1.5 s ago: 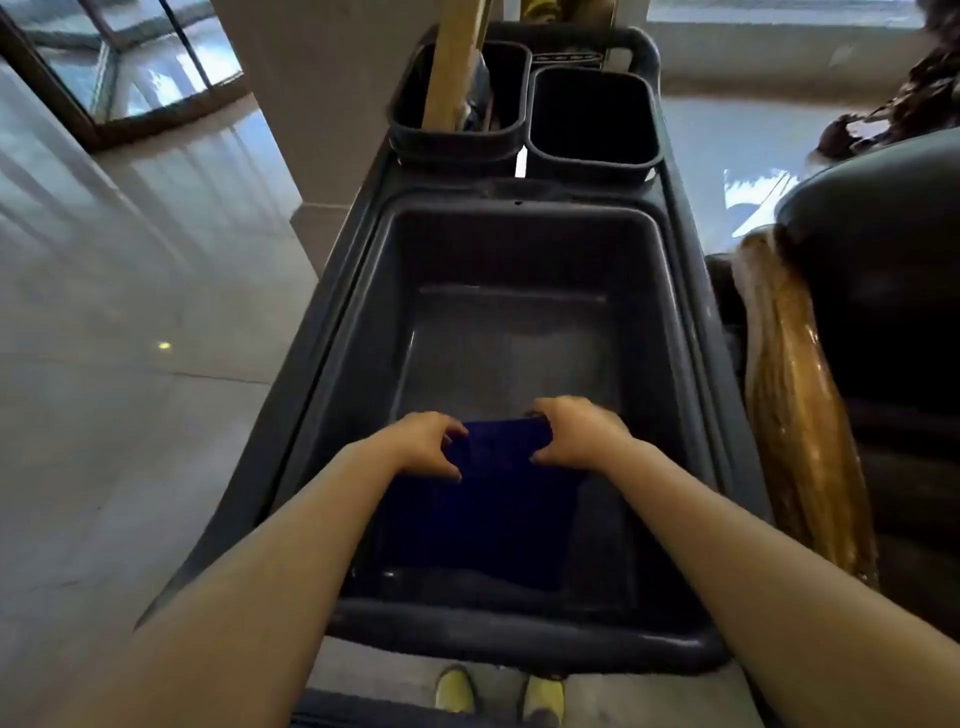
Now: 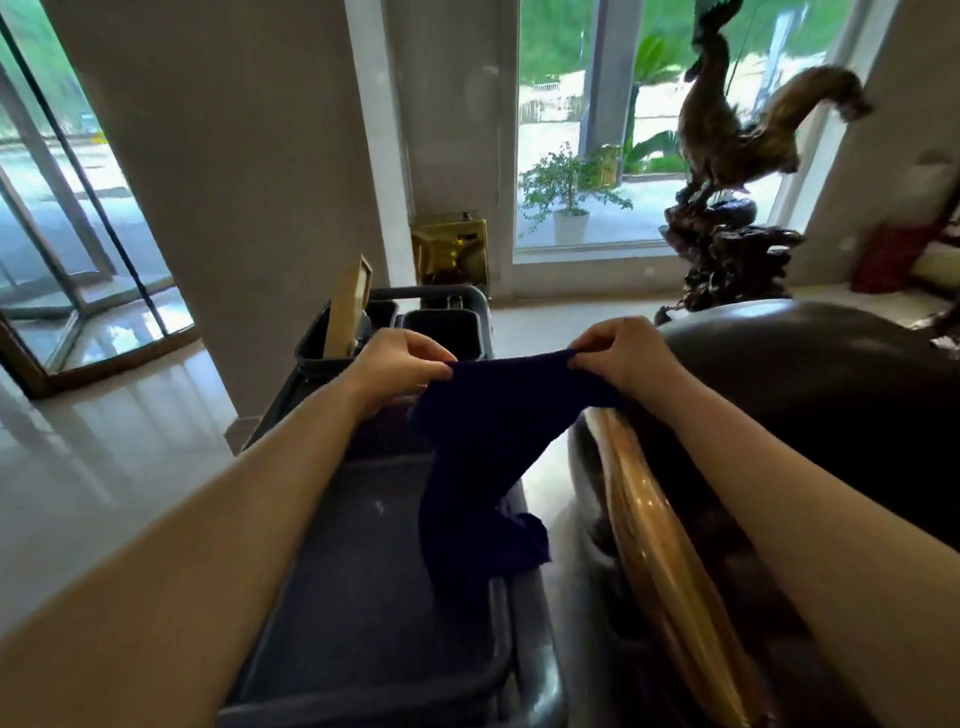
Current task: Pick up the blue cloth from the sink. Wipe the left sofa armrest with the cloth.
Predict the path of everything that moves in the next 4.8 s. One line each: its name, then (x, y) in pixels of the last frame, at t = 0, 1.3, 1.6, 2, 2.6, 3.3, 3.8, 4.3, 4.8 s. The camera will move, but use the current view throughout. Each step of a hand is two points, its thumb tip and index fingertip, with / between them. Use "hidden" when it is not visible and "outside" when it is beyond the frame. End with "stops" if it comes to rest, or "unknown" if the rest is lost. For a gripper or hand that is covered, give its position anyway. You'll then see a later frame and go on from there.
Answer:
blue cloth: (487, 450) (894, 376) (926, 374) (879, 374) (723, 502) (696, 539) (674, 531) (644, 467) (631, 439)
left hand: (450, 375)/(459, 370) (836, 216)/(841, 211) (808, 299)/(825, 294) (775, 319)/(785, 314) (673, 482)/(685, 478) (665, 525)/(650, 499) (655, 522)/(629, 506) (629, 455)/(608, 442) (617, 425)/(603, 409)
right hand: (569, 363)/(562, 355) outside/(955, 208) (910, 285)/(903, 277) (877, 296)/(885, 289) (738, 473)/(742, 467) (706, 522)/(699, 503) (673, 515)/(684, 496) (641, 454)/(653, 436) (630, 423)/(644, 409)

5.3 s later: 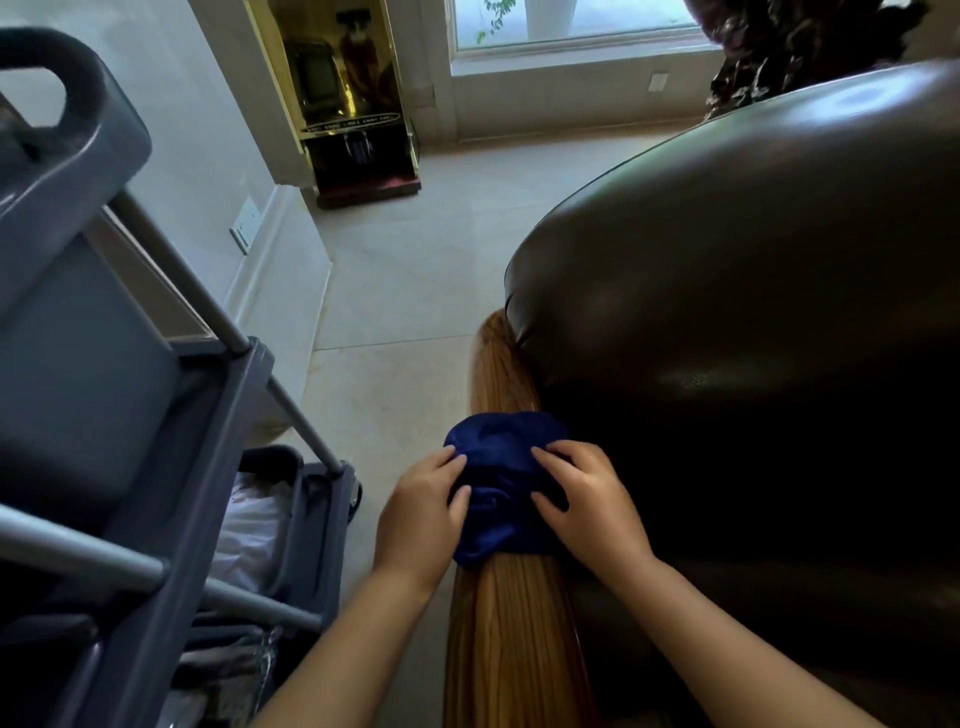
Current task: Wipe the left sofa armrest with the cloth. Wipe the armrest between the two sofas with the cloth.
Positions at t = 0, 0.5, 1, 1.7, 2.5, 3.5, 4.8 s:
blue cloth: (502, 483) (505, 507) (512, 554) hidden hidden hidden outside
left hand: (467, 481)/(465, 444) (466, 502)/(472, 489) (446, 528)/(459, 522) unknown
right hand: (538, 491)/(537, 442) (544, 494)/(532, 480) (554, 524)/(541, 510) unknown

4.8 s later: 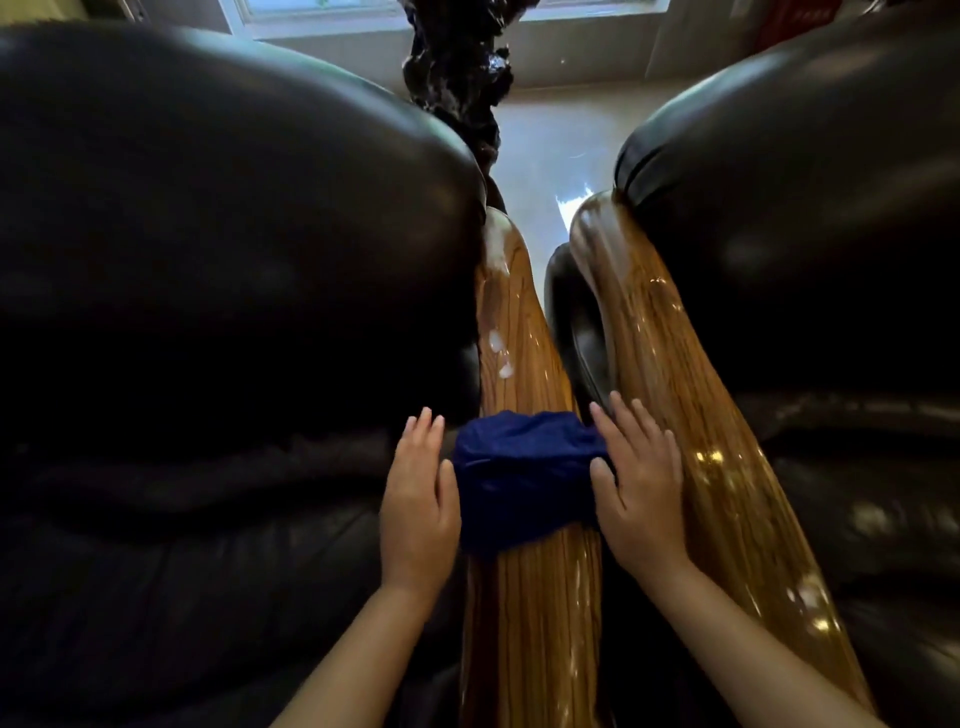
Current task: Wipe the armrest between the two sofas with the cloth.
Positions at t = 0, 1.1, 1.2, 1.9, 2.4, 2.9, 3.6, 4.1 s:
blue cloth: (522, 477) (513, 321) (509, 306) (510, 279) (510, 290) (523, 344) (557, 238) hidden
left hand: (451, 459)/(444, 414) (506, 317)/(485, 288) (502, 300)/(482, 272) (494, 268)/(466, 237) (489, 281)/(483, 258) (495, 341)/(505, 331) (507, 222)/(514, 206) unknown
right hand: (592, 452)/(591, 402) (514, 322)/(534, 283) (510, 309)/(531, 269) (524, 256)/(536, 225) (525, 284)/(522, 271) (538, 339)/(535, 325) (605, 191)/(596, 185) unknown

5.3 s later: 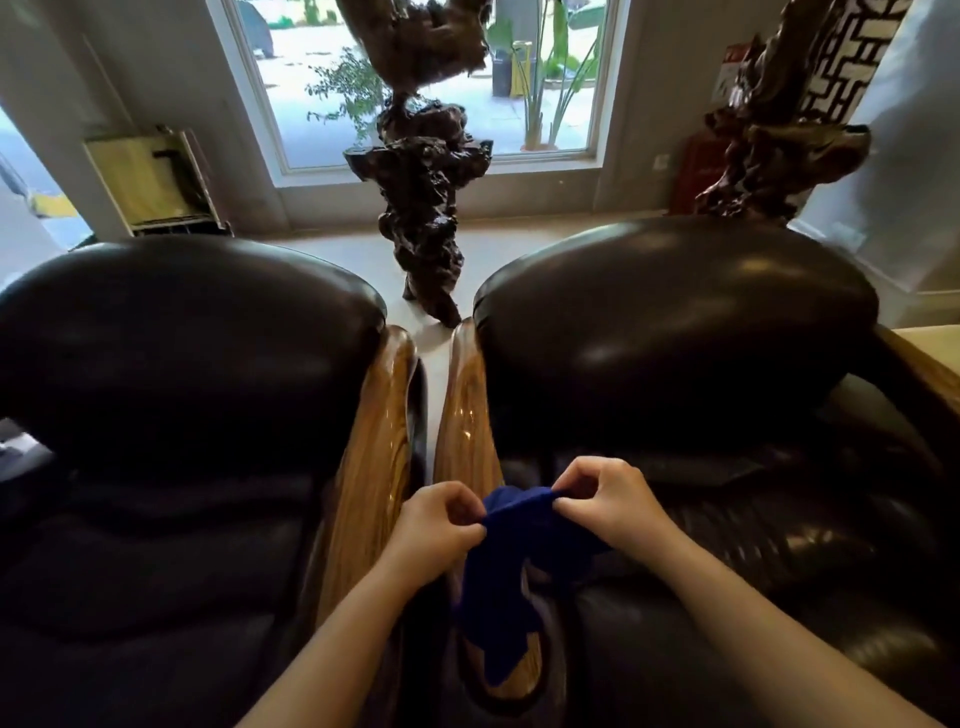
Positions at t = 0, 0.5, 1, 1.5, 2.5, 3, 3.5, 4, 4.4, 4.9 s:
blue cloth: (513, 552) (481, 525) (479, 507) (474, 470) (470, 400) (470, 422) (463, 454) (465, 466) (477, 480) (479, 436)
left hand: (485, 528)/(488, 515) (468, 506)/(473, 497) (479, 510)/(469, 485) (473, 449)/(463, 426) (468, 360)/(462, 344) (470, 389)/(464, 367) (456, 434)/(458, 413) (451, 453)/(454, 444) (456, 460)/(460, 455) (451, 419)/(457, 413)
right hand: (551, 501)/(550, 496) (512, 502)/(513, 496) (484, 504)/(483, 473) (475, 447)/(483, 418) (473, 362)/(483, 344) (473, 392)/(483, 372) (474, 440)/(480, 414) (488, 455)/(485, 451) (503, 467)/(501, 466) (502, 419)/(502, 415)

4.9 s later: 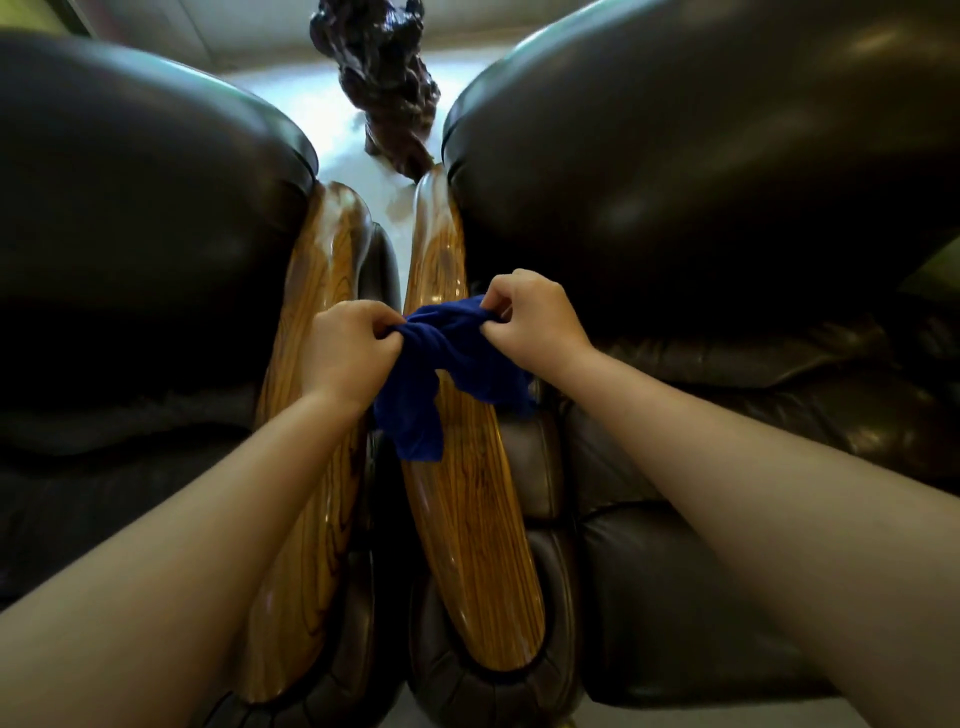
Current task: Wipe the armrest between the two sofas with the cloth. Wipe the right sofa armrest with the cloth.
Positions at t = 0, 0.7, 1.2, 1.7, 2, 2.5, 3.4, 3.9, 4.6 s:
blue cloth: (446, 353) (456, 428) (463, 503) (488, 576) (498, 609) (501, 636) (501, 623) (507, 689) hidden
left hand: (396, 328)/(406, 316) (444, 422)/(432, 385) (453, 499)/(445, 456) (469, 573)/(452, 527) (482, 608)/(456, 567) (489, 642)/(461, 603) (472, 660)/(466, 633) (462, 674)/(469, 669) unknown
right hand: (482, 322)/(481, 316) (462, 421)/(462, 383) (470, 506)/(472, 457) (500, 574)/(506, 522) (504, 613)/(522, 561) (504, 654)/(518, 601) (525, 652)/(522, 635) (558, 652)/(545, 645) unknown

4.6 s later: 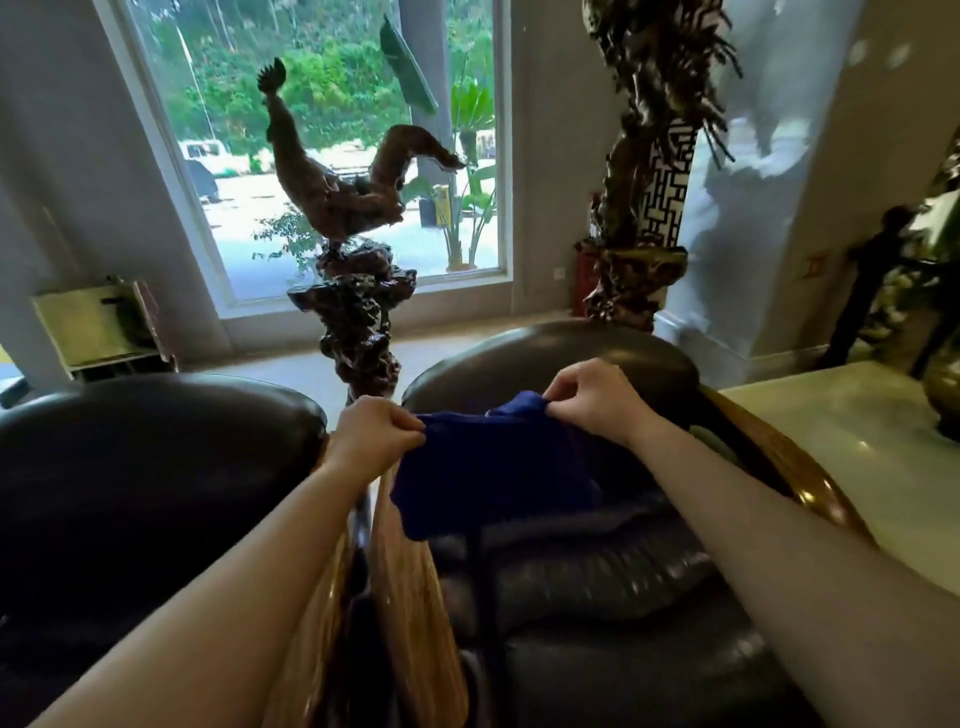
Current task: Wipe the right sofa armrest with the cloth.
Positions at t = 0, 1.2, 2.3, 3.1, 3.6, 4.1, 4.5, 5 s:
blue cloth: (492, 468) (903, 480) (952, 403) (831, 480) (822, 487) (793, 461) (770, 438) (748, 417)
left hand: (422, 436)/(427, 429) (805, 408)/(821, 403) (903, 371)/(911, 367) (812, 470)/(817, 466) (813, 480)/(795, 460) (781, 453)/(763, 434) (759, 427)/(742, 411) (735, 405)/(720, 392)
right hand: (549, 409)/(542, 405) outside outside (835, 480)/(832, 477) (820, 476)/(810, 460) (787, 449)/(777, 439) (762, 423)/(755, 417) (738, 403)/(732, 395)

